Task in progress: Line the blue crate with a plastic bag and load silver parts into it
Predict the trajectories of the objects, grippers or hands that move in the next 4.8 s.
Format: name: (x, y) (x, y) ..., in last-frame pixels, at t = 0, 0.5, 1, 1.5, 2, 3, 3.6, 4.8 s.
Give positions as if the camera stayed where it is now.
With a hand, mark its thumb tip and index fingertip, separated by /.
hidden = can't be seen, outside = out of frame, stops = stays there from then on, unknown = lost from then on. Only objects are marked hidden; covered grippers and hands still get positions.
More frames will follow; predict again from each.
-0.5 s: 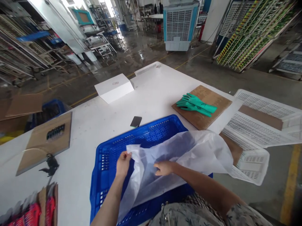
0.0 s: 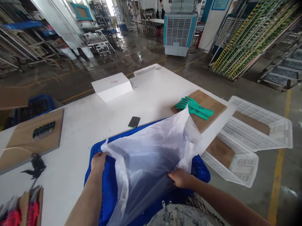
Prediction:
large translucent white plastic bag: (150, 160) (156, 161) (147, 164) (146, 161) (157, 163) (164, 156) (165, 151) (161, 152)
right hand: (175, 185)/(170, 179) (170, 196)/(168, 190) (178, 173)/(174, 160) (165, 138)/(166, 131) (168, 127)/(168, 123) (123, 163)/(124, 163) (119, 162)/(119, 159) (122, 157)/(118, 158)

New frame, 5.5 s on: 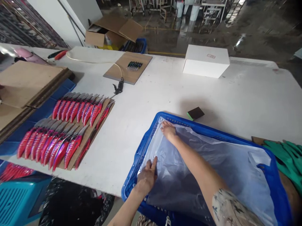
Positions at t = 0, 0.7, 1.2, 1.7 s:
large translucent white plastic bag: (205, 173) (205, 171) (210, 177) (209, 178)
left hand: (153, 177)/(155, 158) (148, 178)/(151, 170) (144, 169)/(147, 168) (146, 170)/(148, 169)
right hand: (159, 130)/(159, 127) (159, 171)/(155, 168) (151, 188)/(147, 179) (147, 195)/(144, 189)

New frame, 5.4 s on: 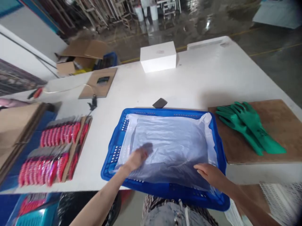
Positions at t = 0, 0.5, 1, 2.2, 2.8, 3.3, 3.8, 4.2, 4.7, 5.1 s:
large translucent white plastic bag: (168, 148) (172, 148) (165, 148) (184, 130) (184, 130) hidden hidden hidden hidden hidden
left hand: (144, 154)/(144, 154) (134, 171)/(134, 172) (129, 164)/(131, 162) unknown
right hand: (199, 171)/(194, 171) (206, 164)/(205, 168) (156, 150)/(151, 146) unknown

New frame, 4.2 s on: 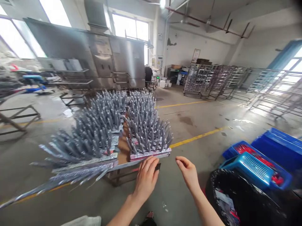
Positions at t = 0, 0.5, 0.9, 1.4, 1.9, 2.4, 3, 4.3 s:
bunch of slim silver parts: hidden (169, 144) (168, 144) (162, 162) (150, 162) (152, 162) (149, 162) (141, 163)
left hand: (155, 171)/(160, 161) (157, 165)/(163, 158) (157, 163)/(163, 158) (161, 166)/(159, 157) (153, 157)/(154, 156) (157, 159)/(155, 156) (152, 160)/(154, 159) (145, 162)/(145, 159)
right hand: (176, 161)/(175, 160) (165, 149)/(165, 151) (166, 148)/(165, 152) (162, 162)/(161, 166) (161, 149)/(162, 153) (156, 159)/(158, 164) (155, 148)/(157, 154) (150, 152)/(153, 155)

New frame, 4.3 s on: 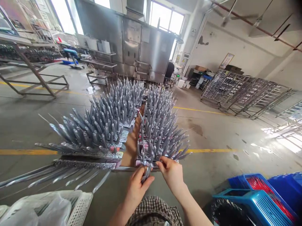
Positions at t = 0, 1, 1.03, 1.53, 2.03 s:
bunch of slim silver parts: (146, 174) (138, 176) (138, 176) (140, 179) (131, 187)
left hand: (151, 175)/(151, 171) (144, 173)/(144, 172) (144, 173)/(144, 171) (146, 183)/(146, 175) (139, 184)/(139, 184)
right hand: (159, 162)/(161, 167) (151, 161)/(153, 166) (151, 161)/(153, 166) (144, 188)/(151, 188) (145, 163)/(146, 162)

